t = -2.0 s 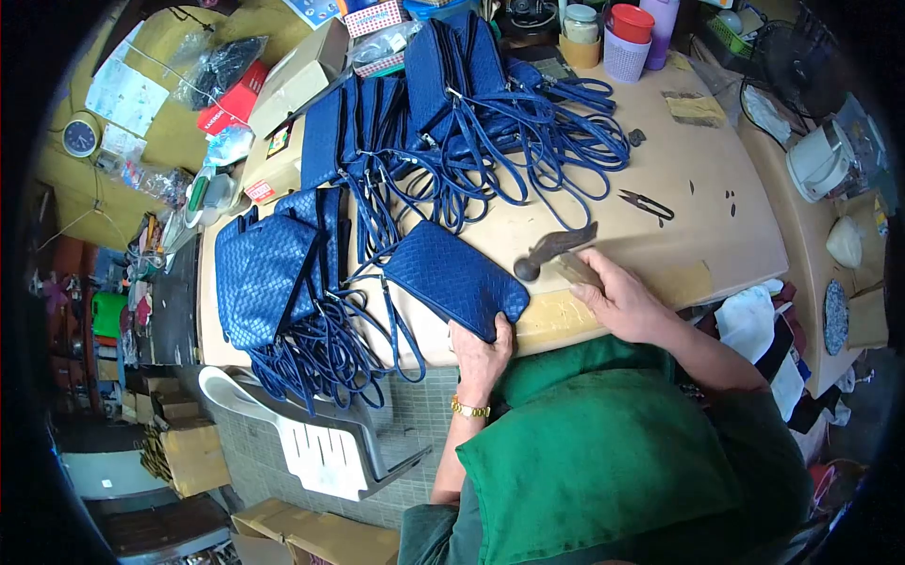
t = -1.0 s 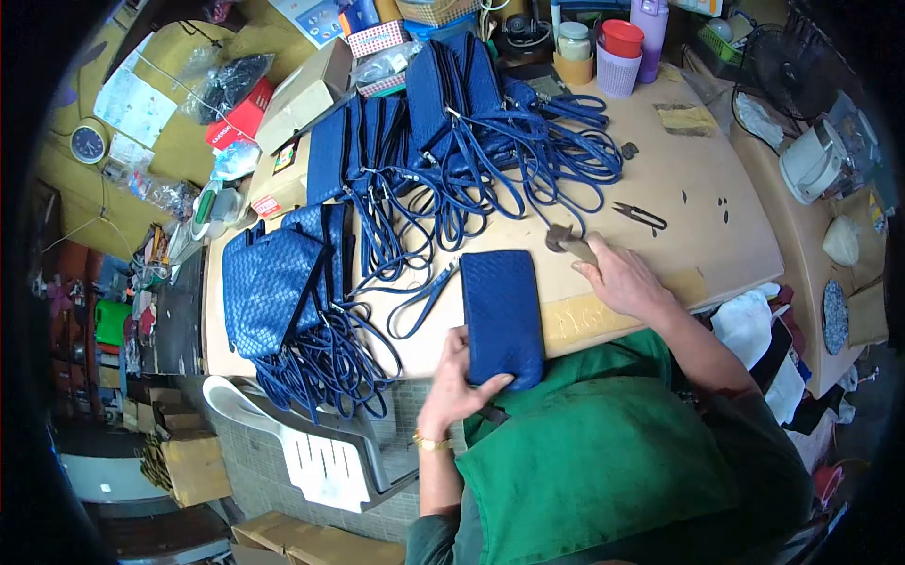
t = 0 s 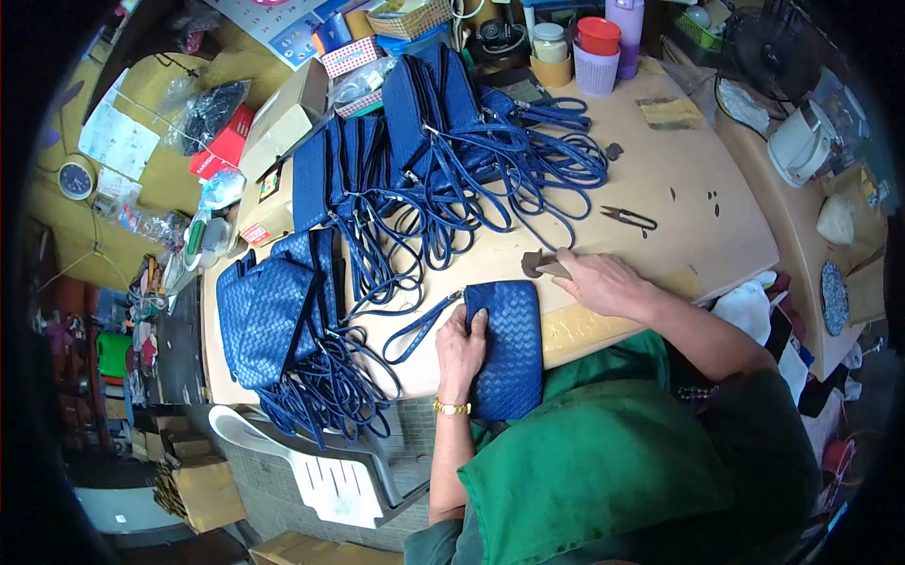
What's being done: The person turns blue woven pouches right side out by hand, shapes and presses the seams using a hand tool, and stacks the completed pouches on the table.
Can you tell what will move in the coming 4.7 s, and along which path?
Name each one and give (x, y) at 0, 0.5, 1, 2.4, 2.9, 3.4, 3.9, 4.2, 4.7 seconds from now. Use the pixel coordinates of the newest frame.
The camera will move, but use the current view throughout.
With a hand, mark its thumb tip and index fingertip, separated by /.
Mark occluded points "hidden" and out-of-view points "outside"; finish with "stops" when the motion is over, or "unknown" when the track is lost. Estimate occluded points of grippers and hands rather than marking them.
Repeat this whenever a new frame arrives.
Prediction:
blue woven pouch with wrist strap: (506, 349) (491, 371) (489, 367) (465, 347) (457, 355) (458, 343) (457, 340) (459, 341) (478, 361)
wooden-handled hammer: (557, 268) (560, 239) (560, 239) (560, 239) (554, 239) (560, 267) (552, 315) (552, 313) (551, 238)
left hand: (482, 312)/(474, 314) (414, 380)/(462, 342) (396, 348)/(477, 325) (490, 345)/(489, 326) (516, 334)/(496, 345) (506, 319)/(492, 327) (501, 310)/(486, 317) (499, 311)/(484, 319) (441, 362)/(468, 329)
right hand: (557, 281)/(565, 264) (502, 368)/(470, 305) (512, 337)/(511, 325) (500, 288)/(484, 306) (532, 256)/(541, 238) (569, 274)/(568, 258) (564, 329)/(559, 303) (565, 326)/(559, 300) (502, 286)/(485, 289)

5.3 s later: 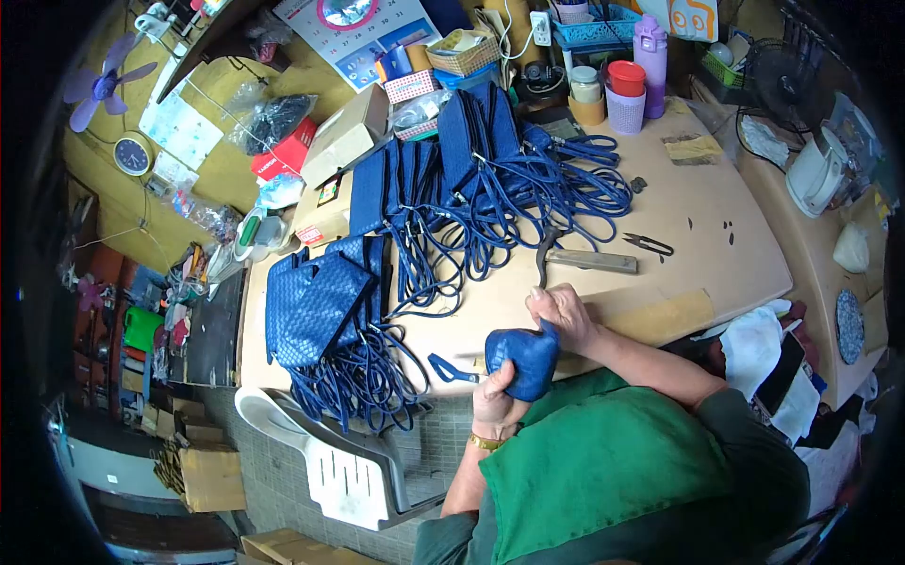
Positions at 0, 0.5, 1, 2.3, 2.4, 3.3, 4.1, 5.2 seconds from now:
blue woven pouch with wrist strap: (522, 360) (547, 362) (541, 350) (558, 327) (561, 331) (553, 325) (564, 303) (576, 330)
left hand: (496, 366)/(524, 338) (481, 351)/(510, 331) (472, 350)/(509, 327) (508, 363)/(487, 345) (513, 363)/(494, 349) (563, 333)/(554, 312) (484, 320)/(484, 313) (553, 383)/(548, 336)
right hand: (528, 296)/(540, 320) (535, 306)/(546, 319) (523, 303)/(533, 305) (631, 256)/(615, 272) (638, 256)/(622, 273) (606, 276)/(610, 285) (624, 277)/(621, 275) (599, 293)/(597, 268)

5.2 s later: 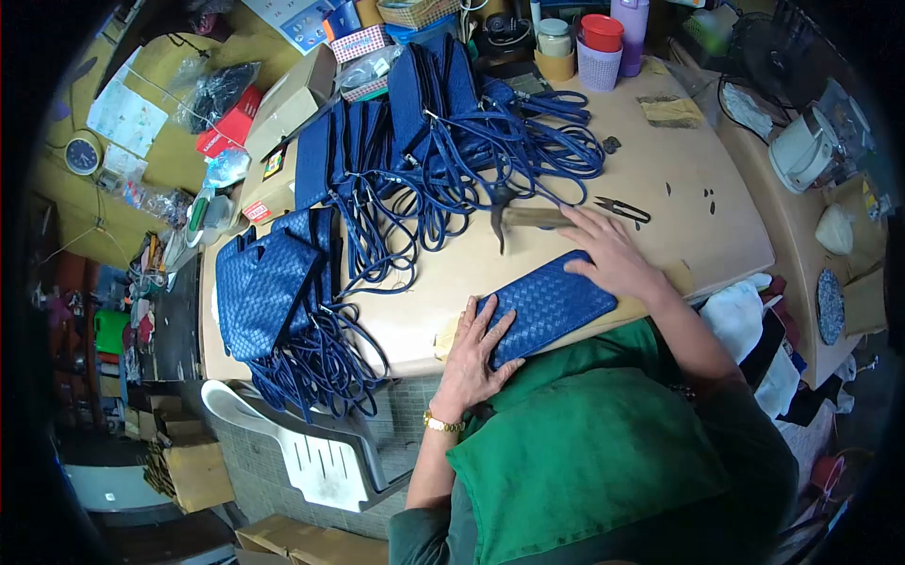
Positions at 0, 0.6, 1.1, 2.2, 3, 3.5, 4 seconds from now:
blue woven pouch with wrist strap: (544, 305) (538, 276) (537, 289) (545, 289) stops
left hand: (520, 363)/(514, 312) (503, 329)/(492, 302) (496, 327)/(485, 321) (496, 325)/(494, 330) (503, 327)/(500, 335) stops
right hand: (569, 264)/(566, 236) (530, 313)/(527, 289) (528, 314)/(540, 305) (556, 231)/(551, 224) (501, 320)/(501, 307) (503, 310)/(504, 298) (497, 327)/(498, 315)

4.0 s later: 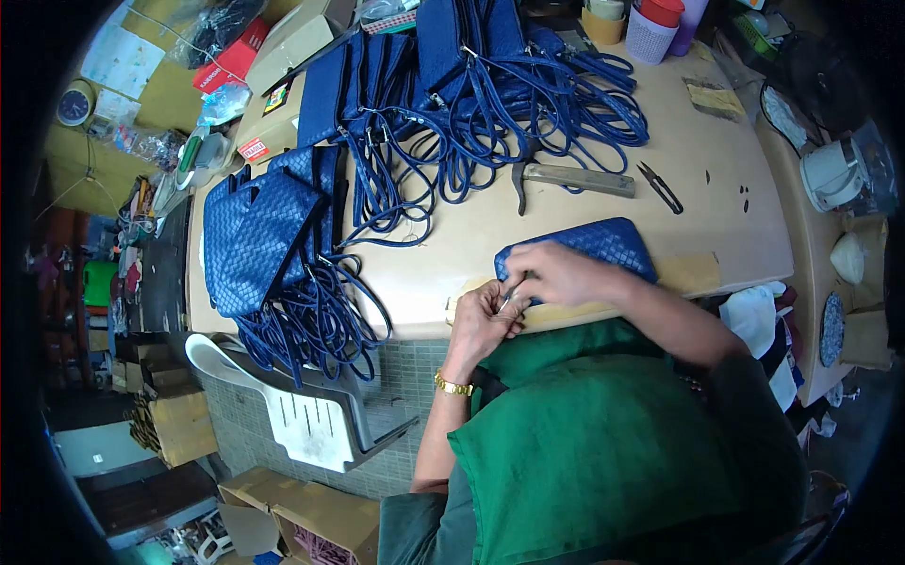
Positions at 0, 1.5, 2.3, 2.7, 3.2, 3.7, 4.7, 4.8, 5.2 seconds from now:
blue woven pouch with wrist strap: (580, 257) (569, 258) (573, 255) (558, 263) stops
small dark rubbing lump: hidden (560, 267) hidden hidden hidden (641, 246) (601, 281) (603, 280) (611, 277)
left hand: (525, 299)/(518, 305) (527, 296)/(521, 299) (524, 289)/(519, 300) (516, 296)/(504, 309) (515, 296)/(504, 310) (536, 289)/(525, 289) (569, 285)/(552, 281) (569, 291)/(551, 287) (568, 292)/(547, 291)
right hand: (521, 297)/(524, 284) (551, 288)/(559, 270) (558, 293)/(569, 274) (583, 287)/(591, 272) (620, 257)/(628, 249) (631, 260)/(617, 238) (593, 291)/(593, 281) (612, 290)/(611, 283) (613, 279)/(612, 275)

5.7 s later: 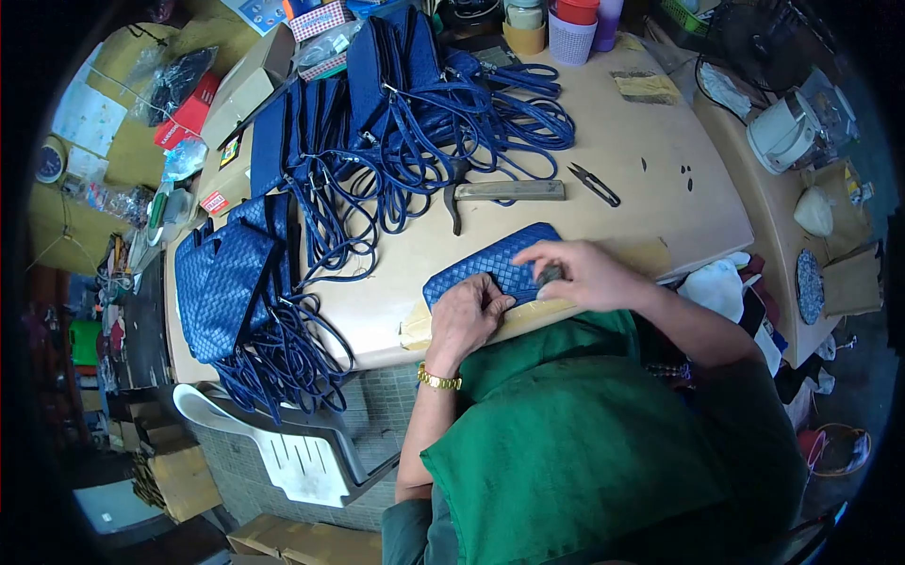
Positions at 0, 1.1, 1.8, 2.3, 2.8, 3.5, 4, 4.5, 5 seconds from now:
small dark rubbing lump: (550, 274) (587, 255) hidden hidden (617, 259) (567, 289) (578, 259) (577, 258) (621, 233)
left hand: (512, 301)/(493, 303) (508, 297)/(489, 304) (526, 287)/(506, 290) (526, 294)/(504, 295) (534, 282)/(502, 289) (535, 286)/(502, 293) stops
right hand: (537, 300)/(527, 283) (569, 272)/(572, 264) (562, 289)/(565, 283) (610, 245)/(612, 243) (599, 262)/(601, 265) (563, 299)/(567, 286) (570, 270)/(573, 258) (579, 266)/(582, 255) (598, 246)/(604, 238)

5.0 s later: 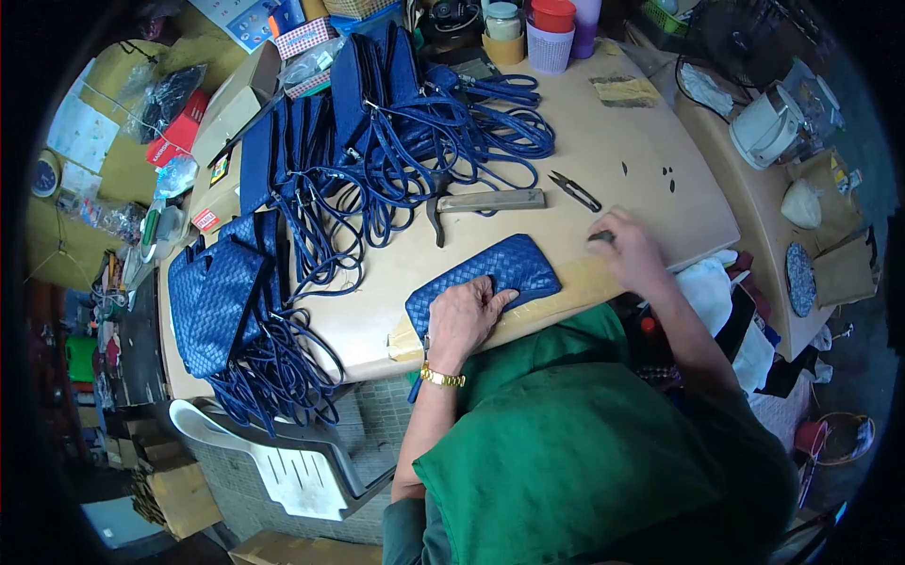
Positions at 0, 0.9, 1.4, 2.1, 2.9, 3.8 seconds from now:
blue woven pouch with wrist strap: (484, 282) (475, 291) (468, 292) (375, 245) (429, 289) (468, 289)
small dark rubbing lump: (602, 237) (538, 262) (521, 271) hidden hidden (498, 266)
left hand: (515, 295)/(484, 306) (446, 347)/(430, 335) (446, 343)/(428, 338) (422, 325)/(421, 322) (400, 325)/(385, 302) (440, 335)/(431, 322)
right hand: (580, 252)/(586, 243) (534, 271)/(537, 260) (510, 292)/(513, 278) (589, 234)/(577, 222) (492, 328)/(473, 299) (487, 290)/(486, 276)

